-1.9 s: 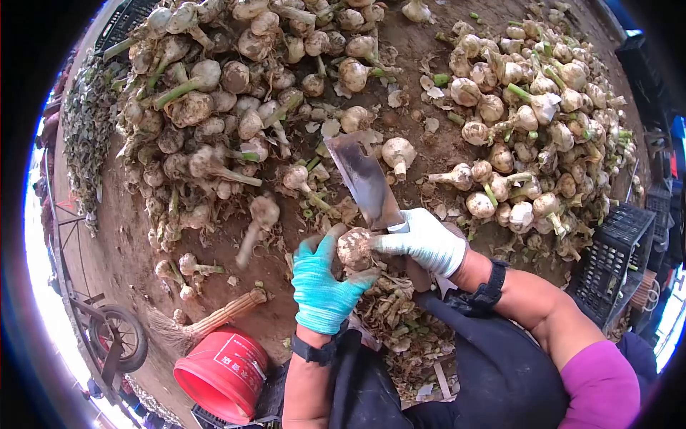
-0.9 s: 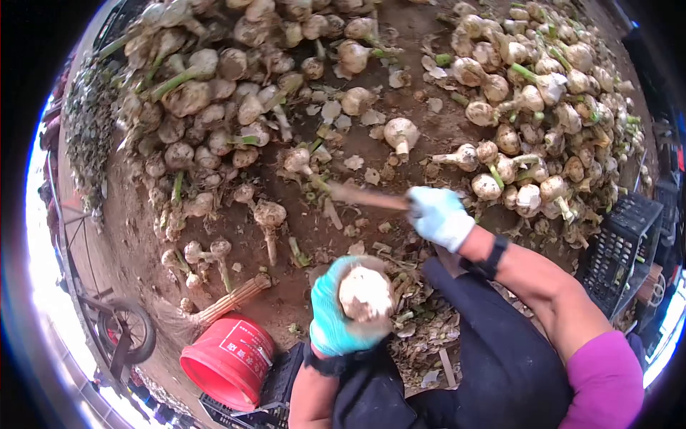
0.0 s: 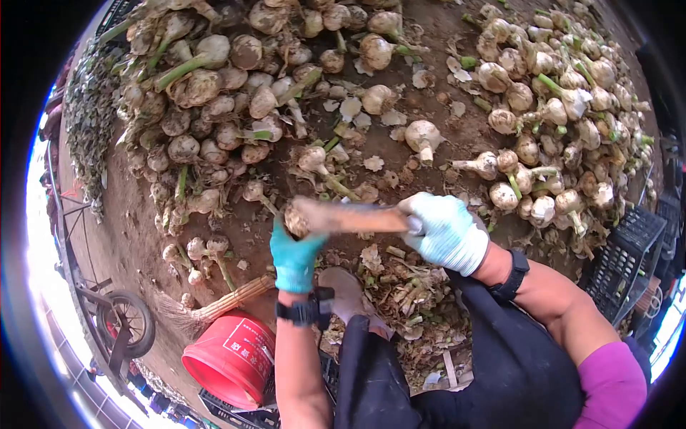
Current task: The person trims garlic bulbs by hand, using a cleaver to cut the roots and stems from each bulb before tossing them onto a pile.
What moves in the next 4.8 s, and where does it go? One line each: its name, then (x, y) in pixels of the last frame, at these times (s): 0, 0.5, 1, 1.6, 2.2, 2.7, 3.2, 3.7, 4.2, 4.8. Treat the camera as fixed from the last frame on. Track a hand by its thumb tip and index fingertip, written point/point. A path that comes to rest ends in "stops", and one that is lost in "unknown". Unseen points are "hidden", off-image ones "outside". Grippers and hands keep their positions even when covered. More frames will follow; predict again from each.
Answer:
steel cleaver: (352, 219) (348, 323) (405, 159) (356, 261) (405, 144) (355, 266) (418, 155) (376, 220) (398, 201) (484, 134)
garlic bulb with pale stem: (299, 219) (361, 262) (373, 264) (356, 233) (605, 157) (590, 174) stops
garlic bulb with green stem: (312, 160) (312, 160) (312, 160) (312, 160) (312, 158) (360, 226) (388, 284) (389, 260) (361, 267) hidden
left hand: (323, 228)/(292, 207) (380, 263)/(351, 229) (396, 286)/(375, 233) (359, 265)/(354, 246) (330, 171)/(290, 163) (368, 229)/(359, 204) (420, 300)/(399, 257) (371, 249)/(382, 231) (337, 277)/(357, 234) (427, 156)/(404, 133)
right hand: (408, 231)/(403, 213) (409, 284)/(403, 273) (413, 228)/(416, 227) (413, 237)/(410, 225) (420, 196)/(431, 177) (419, 247)/(408, 231) (428, 210)/(436, 203) (404, 265)/(403, 242) (439, 222)/(438, 211) (477, 182)/(481, 173)

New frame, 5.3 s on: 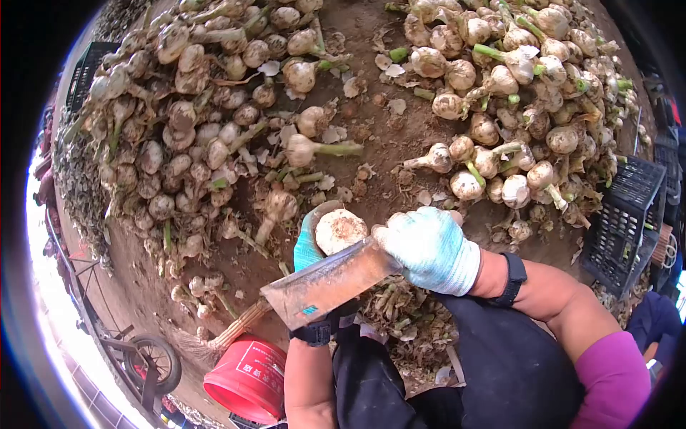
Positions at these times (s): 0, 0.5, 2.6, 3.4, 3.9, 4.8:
steel cleaver: (329, 283) (329, 232) (329, 304) (318, 206) (385, 140) (370, 200)
white garlic bulb with short stem: (341, 232) (330, 291) hidden hidden hidden hidden
dirty garlic bulb: (281, 206) (281, 206) (324, 264) (340, 277) (380, 231) (572, 118)
garlic bulb with long green stem: (301, 150) (301, 150) (301, 150) (301, 150) (301, 150) (346, 197)
left hand: (321, 221)/(334, 205) (344, 290)/(324, 256) (353, 296)/(342, 271) (320, 266)/(323, 243) (315, 241)/(303, 201) (333, 219)/(332, 188)
right hand: (394, 252)/(385, 236) (383, 230)/(383, 222) (373, 265)/(366, 254) (346, 282)/(332, 251) (392, 203)/(400, 185) (370, 226)/(378, 205)

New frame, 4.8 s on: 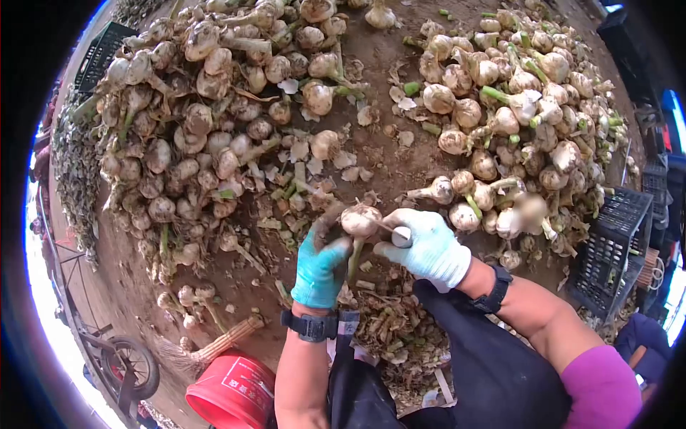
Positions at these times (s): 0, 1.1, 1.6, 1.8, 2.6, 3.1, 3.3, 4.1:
steel cleaver: (382, 225) (368, 185) (339, 241) (339, 236) (360, 176) (324, 305) (359, 193) (310, 308)
garlic bulb with long green stem: (361, 221) (330, 283) (340, 294) (321, 292) (520, 49) hidden hidden hidden
tan garlic bulb: (325, 145) (325, 145) (325, 145) (325, 145) (347, 162) (325, 274) (324, 302) (298, 291)
left hand: (349, 241)/(344, 211) (361, 300)/(331, 252) (334, 273)/(331, 263) (319, 271)/(316, 263) (354, 187)/(336, 157) (350, 285)/(324, 254) (349, 320)/(320, 276) (333, 298)/(288, 276)
right hand: (380, 249)/(388, 231) (380, 240)/(386, 228) (360, 264)/(358, 241) (386, 239)/(385, 230) (398, 198)/(404, 184) (373, 258)/(370, 251) (369, 250)/(372, 238) (354, 285)/(340, 276)

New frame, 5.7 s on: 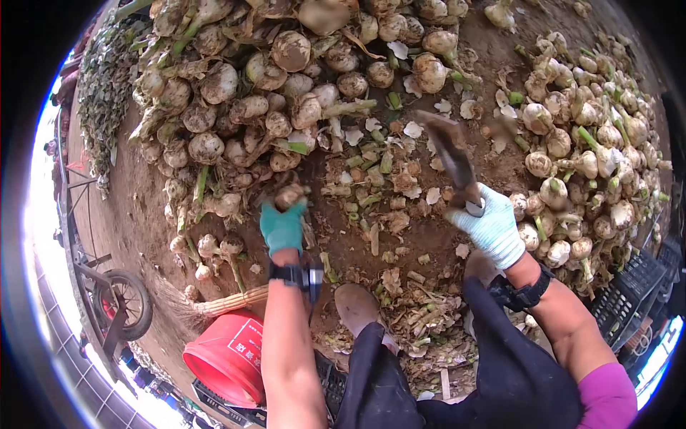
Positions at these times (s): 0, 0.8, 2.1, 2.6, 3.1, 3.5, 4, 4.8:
steel cleaver: (452, 156) (404, 250) (426, 170) (339, 267) (333, 339) (365, 326) (401, 234) (427, 181)
small garlic bulb with thin stem: (287, 196) (405, 336) hidden hidden hidden hidden hidden hidden
garlic bulb with green stem: (230, 247) (230, 247) (230, 247) (251, 249) (337, 300) (368, 307) (383, 308) (551, 296)
left hand: (306, 201)/(277, 196) (424, 338)/(409, 298) (255, 251)/(218, 239) (264, 257)/(244, 240) (321, 299)/(326, 280) (367, 322)/(371, 296) (378, 304)/(347, 276) (307, 276)/(275, 238)
right hand: (449, 214)/(456, 199) (441, 271)/(442, 263) (430, 212)/(437, 194) (373, 283)/(377, 261) (387, 317)/(376, 305) (421, 293)/(420, 287) (397, 325)/(393, 297) (422, 233)/(424, 220)

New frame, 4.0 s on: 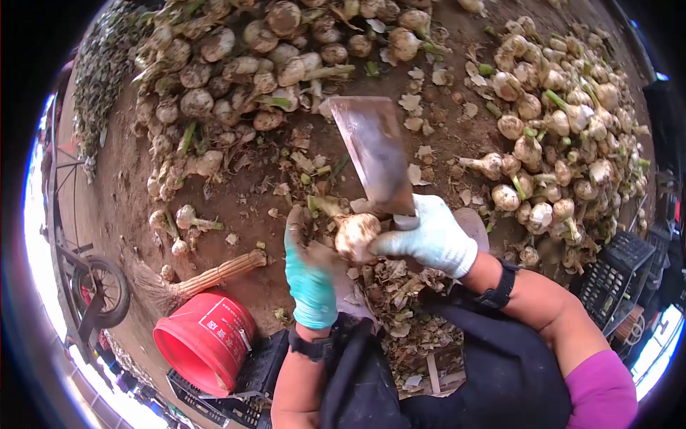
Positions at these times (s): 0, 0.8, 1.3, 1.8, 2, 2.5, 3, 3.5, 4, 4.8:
steel cleaver: (373, 153) (401, 133) (417, 119) (421, 117) (426, 119) (417, 122) (329, 252) (415, 161) (378, 188) (401, 170)
garlic bulb with green stem: (357, 237) (537, 155) hidden hidden hidden hidden hidden hidden hidden hidden
garlic bulb with green stem: (187, 217) (187, 217) (187, 217) (190, 199) (266, 192) (288, 167) stops
small garlic bulb: (179, 247) (179, 247) (180, 245) (212, 212) (230, 189) (239, 185) (324, 218) (397, 227) (366, 216) (409, 277)
small white garlic bulb: (159, 220) (159, 220) (159, 220) (158, 205) (164, 224) stops
left hand: (352, 239)/(320, 207) (278, 208)/(251, 172) (178, 229)/(166, 244) (199, 212)/(192, 206) (252, 210)/(238, 204) (254, 185)/(241, 186) (342, 247)/(341, 221) (398, 250)/(383, 201) (361, 239)/(367, 209) (429, 289)/(420, 244)
right hand: (373, 253)/(367, 228) (397, 182)/(399, 171) (412, 163)/(413, 157) (413, 163)/(415, 158) (417, 163)/(417, 157) (408, 162)/(409, 153) (384, 227)/(377, 210) (416, 223)/(414, 225) (416, 234)/(414, 203) (438, 195)/(436, 189)

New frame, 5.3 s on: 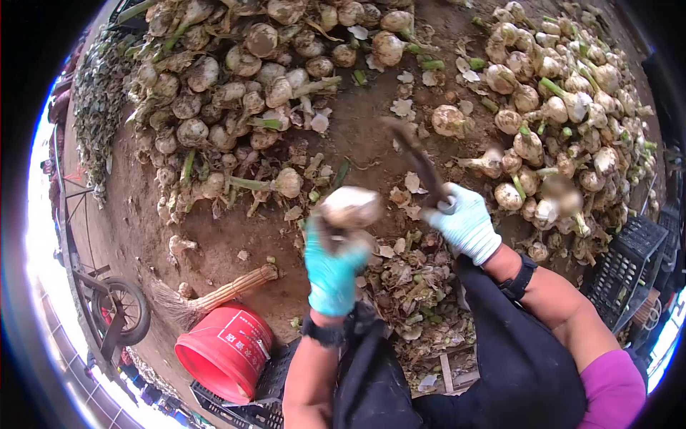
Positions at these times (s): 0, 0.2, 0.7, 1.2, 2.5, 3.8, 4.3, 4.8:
steel cleaver: (416, 161) (420, 155) (350, 221) (354, 279) (419, 135) (426, 140) (429, 154) (430, 155)
garlic bulb with green stem: (287, 182) (287, 182) (331, 202) (361, 244) hidden hidden hidden hidden
small garlic bulb: (349, 208) (624, 149) (595, 151) hidden hidden hidden hidden hidden
small brownish garlic bulb: hidden hidden hidden hidden (259, 191) (273, 174) (296, 175) (202, 425)
round tan garlic bulb: hidden hidden (264, 138) (264, 138) (264, 138) (290, 158) (300, 153) (300, 153)
left hand: (367, 235)/(348, 205) (353, 217)/(342, 164) (339, 215)/(320, 192) (368, 257)/(360, 228) (277, 195)/(251, 179) (274, 180)/(276, 177) (308, 182)/(283, 177) (212, 424)/(200, 418)
right hand: (423, 212)/(429, 204) (426, 210)/(432, 195) (410, 224)/(407, 211) (415, 238)/(413, 232) (419, 185)/(428, 175) (421, 200)/(425, 188) (424, 215)/(428, 197) (425, 215)/(425, 203)

